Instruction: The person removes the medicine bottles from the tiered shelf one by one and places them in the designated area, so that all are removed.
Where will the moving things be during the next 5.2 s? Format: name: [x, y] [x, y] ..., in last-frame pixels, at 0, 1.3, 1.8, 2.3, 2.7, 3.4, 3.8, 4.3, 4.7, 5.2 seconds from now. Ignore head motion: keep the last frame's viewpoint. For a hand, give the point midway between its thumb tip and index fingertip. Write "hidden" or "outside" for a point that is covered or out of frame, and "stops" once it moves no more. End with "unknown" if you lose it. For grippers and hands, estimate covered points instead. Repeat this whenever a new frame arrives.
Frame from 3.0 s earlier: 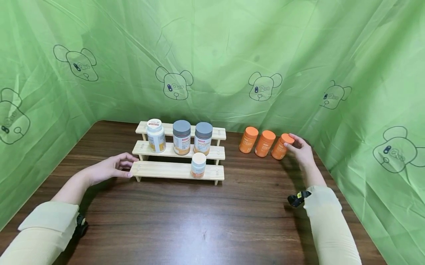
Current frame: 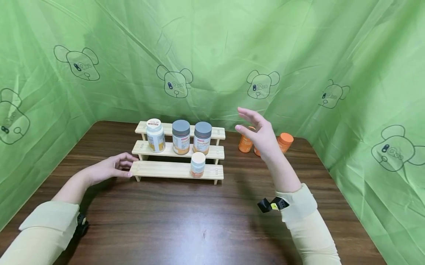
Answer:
gray-capped medicine bottle: [202, 138] [202, 138] [202, 138] [203, 138] [209, 136] [220, 134] [231, 137] [242, 141] [247, 147] [248, 152]
right hand: [237, 117] [204, 128] [203, 129] [204, 129] [210, 125] [223, 124] [234, 126] [246, 133] [252, 139] [254, 146]

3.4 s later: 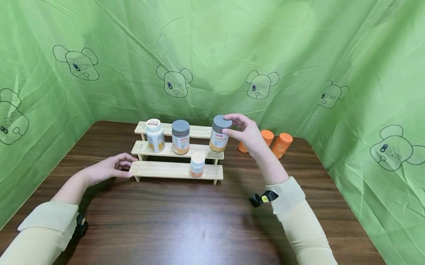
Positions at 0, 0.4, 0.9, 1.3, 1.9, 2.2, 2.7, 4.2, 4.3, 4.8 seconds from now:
gray-capped medicine bottle: [220, 134] [231, 137] [242, 141] [247, 147] [248, 152] stops
right hand: [223, 124] [234, 126] [246, 133] [252, 139] [253, 146] [252, 147] [252, 149] [252, 135] [250, 134] [240, 126]

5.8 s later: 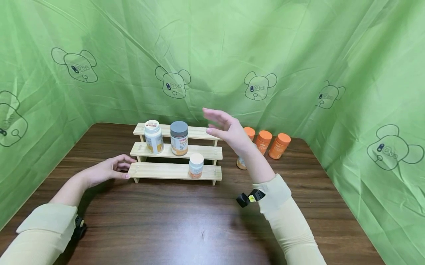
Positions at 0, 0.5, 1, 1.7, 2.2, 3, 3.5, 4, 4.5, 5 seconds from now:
gray-capped medicine bottle: [179, 138] [179, 138] [179, 138] [179, 138] [179, 138] [181, 135] [186, 131] [195, 130] [211, 129] [227, 129]
right hand: [205, 120] [191, 123] [183, 127] [178, 130] [178, 129] [181, 126] [186, 123] [196, 119] [215, 119] [233, 119]

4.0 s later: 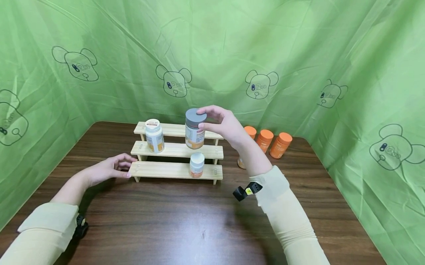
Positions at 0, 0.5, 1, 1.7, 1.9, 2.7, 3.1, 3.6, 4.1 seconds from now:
gray-capped medicine bottle: [195, 129] [212, 128] [228, 129] [253, 132] [260, 133] [277, 142] [277, 147] [273, 151] [267, 155]
right hand: [197, 119] [216, 118] [234, 118] [261, 124] [268, 126] [286, 137] [286, 142] [281, 146] [274, 149]

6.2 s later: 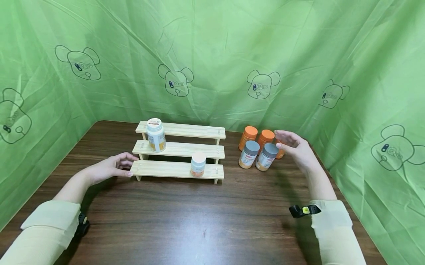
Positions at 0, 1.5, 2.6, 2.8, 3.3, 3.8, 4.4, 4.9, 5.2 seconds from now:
right hand: [278, 137] [248, 119] [195, 121] [187, 122] [169, 123] [159, 124] [153, 126] stops

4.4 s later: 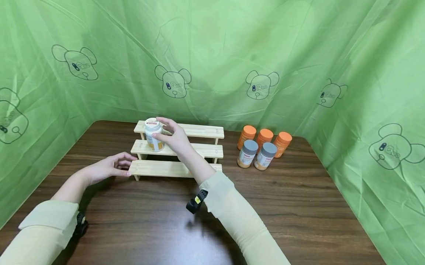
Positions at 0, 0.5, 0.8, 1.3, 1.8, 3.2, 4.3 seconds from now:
large white medicine bottle with yellow label: [154, 135] [155, 135] [155, 134] [155, 136] [158, 134] [186, 128] [220, 124]
right hand: [151, 126] [151, 127] [151, 128] [152, 127] [155, 125] [185, 117] [223, 114]

